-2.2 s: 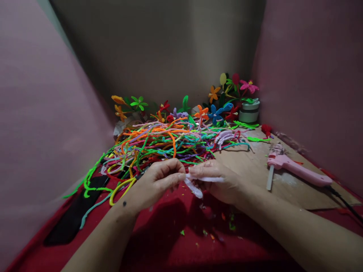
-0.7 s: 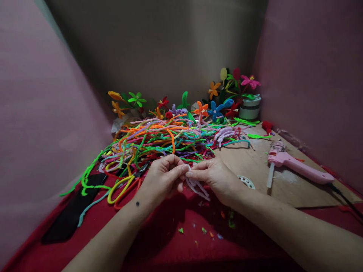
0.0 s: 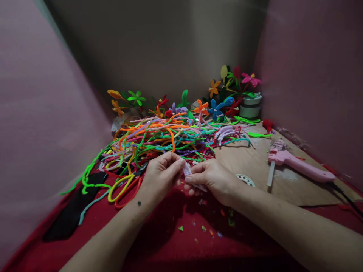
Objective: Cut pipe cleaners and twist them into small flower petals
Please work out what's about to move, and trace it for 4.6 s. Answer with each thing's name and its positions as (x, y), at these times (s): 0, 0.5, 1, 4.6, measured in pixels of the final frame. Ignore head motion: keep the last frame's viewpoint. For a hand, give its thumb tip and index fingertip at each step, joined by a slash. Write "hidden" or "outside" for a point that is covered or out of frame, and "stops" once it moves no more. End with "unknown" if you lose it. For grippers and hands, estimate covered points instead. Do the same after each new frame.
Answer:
lavender pipe cleaner petal: (188, 172) (186, 167) (185, 172) (202, 142)
right hand: (184, 180)/(186, 185) (186, 176)/(187, 183) (183, 173)/(184, 184) (198, 145)/(199, 144)

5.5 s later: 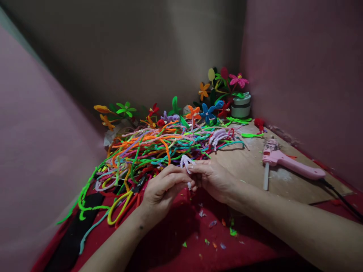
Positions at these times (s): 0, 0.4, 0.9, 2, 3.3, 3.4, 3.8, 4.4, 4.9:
lavender pipe cleaner petal: (186, 164) (186, 167) (184, 170) (186, 169) (189, 172) (189, 172) (190, 170) (189, 174) (190, 174)
left hand: (185, 186)/(194, 184) (183, 182)/(189, 181) (183, 184)/(185, 188) (187, 183)/(183, 183) (189, 187)/(189, 172) (190, 189)/(190, 170) (191, 194)/(193, 185) (190, 189)/(191, 200) (190, 179)/(189, 189)
right hand: (188, 170)/(188, 175) (188, 176)/(188, 175) (187, 178)/(183, 180) (188, 181)/(186, 180) (185, 176)/(187, 177) (185, 175)/(188, 177) (186, 171)/(189, 175) stops

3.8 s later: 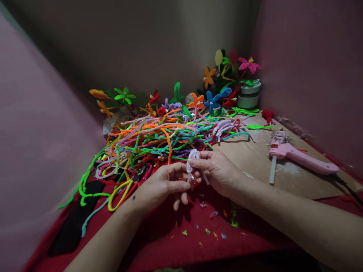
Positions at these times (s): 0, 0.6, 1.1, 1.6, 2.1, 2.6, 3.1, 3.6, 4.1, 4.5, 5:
lavender pipe cleaner petal: (192, 160) (191, 165) (192, 164) (186, 157) (182, 157) (182, 158) (183, 159) (184, 156) (187, 158) (189, 168) (191, 170)
left hand: (193, 184)/(195, 176) (192, 179)/(192, 191) (192, 169)/(191, 179) (184, 163)/(185, 172) (183, 166)/(180, 170) (185, 168)/(181, 172) (183, 169)/(180, 172) (183, 169)/(182, 168) (185, 166)/(185, 169) (189, 170)/(189, 173) (187, 173)/(185, 177)
right hand: (188, 162)/(191, 166) (189, 160)/(192, 165) (190, 160)/(193, 166) (188, 160)/(190, 170) (188, 159)/(190, 162) (189, 162)/(189, 164) (185, 170)/(185, 173) (186, 165)/(188, 171) (185, 166)/(188, 166) (189, 158)/(188, 164) (189, 157)/(189, 162)

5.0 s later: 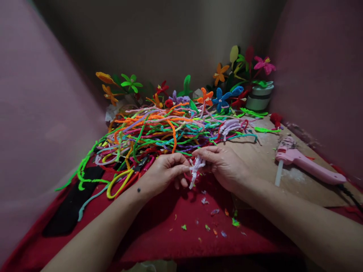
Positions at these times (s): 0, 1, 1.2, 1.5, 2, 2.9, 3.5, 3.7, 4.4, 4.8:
lavender pipe cleaner petal: (197, 165) (195, 166) (193, 164) (194, 164) (194, 157) (187, 169) (187, 163) (187, 163) (187, 165) (184, 163)
left hand: (192, 168)/(189, 171) (198, 171)/(197, 177) (196, 169)/(192, 179) (196, 171)/(193, 179) (196, 167)/(193, 177) (187, 160)/(187, 168) (190, 160)/(187, 165) (191, 161)/(188, 167) (191, 164)/(188, 172) (188, 159)/(185, 168)
right hand: (197, 152)/(196, 157) (195, 154)/(194, 160) (195, 154)/(194, 159) (196, 154)/(197, 161) (193, 159)/(195, 166) (185, 173)/(187, 176) (188, 166)/(192, 168) (188, 165)/(193, 167) (192, 171)/(190, 175) (185, 171)/(188, 174)

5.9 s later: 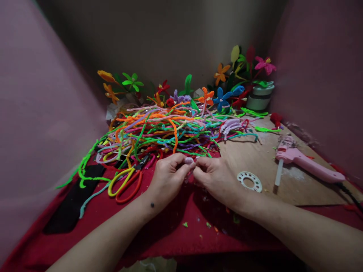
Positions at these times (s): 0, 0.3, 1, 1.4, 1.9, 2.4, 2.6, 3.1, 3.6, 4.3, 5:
lavender pipe cleaner petal: (189, 162) (188, 159) (191, 167) (190, 166) (189, 166) (191, 166) (192, 170) (194, 158) (199, 155) (201, 154) (193, 160)
left hand: (194, 164)/(192, 170) (194, 163)/(193, 163) (192, 160)/(192, 166) (197, 165)/(194, 171) (198, 170)/(192, 180) (195, 159)/(193, 165) (193, 161)/(191, 166) (192, 155)/(190, 161) (194, 164)/(192, 168) (203, 169)/(198, 171) (194, 161)/(194, 162)
right hand: (196, 169)/(197, 179) (192, 170)/(191, 175) (187, 176)/(194, 181) (187, 176)/(190, 182) (189, 183)/(191, 189) (187, 175)/(193, 182) (189, 175)/(196, 181) (192, 162)/(193, 171) (194, 157)/(197, 162) (196, 159)/(198, 161) (190, 169)/(196, 173)

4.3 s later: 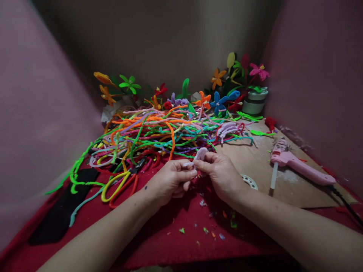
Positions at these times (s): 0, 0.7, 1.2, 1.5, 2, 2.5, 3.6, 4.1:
lavender pipe cleaner petal: (199, 157) (190, 164) (186, 163) (187, 164) (188, 163) (187, 167) (188, 172) (191, 175)
left hand: (200, 172)/(195, 175) (191, 164)/(191, 166) (188, 161)/(188, 164) (190, 164)/(189, 167) (190, 161)/(190, 165) (191, 165)/(191, 169) (192, 165)/(190, 167) (189, 165)/(190, 169)
right hand: (194, 162)/(195, 165) (187, 173)/(193, 177) (190, 166)/(192, 173) (190, 169)/(193, 176) (190, 168)/(190, 173) (188, 172)/(190, 176) (186, 175)/(190, 179) (186, 177)/(194, 180)

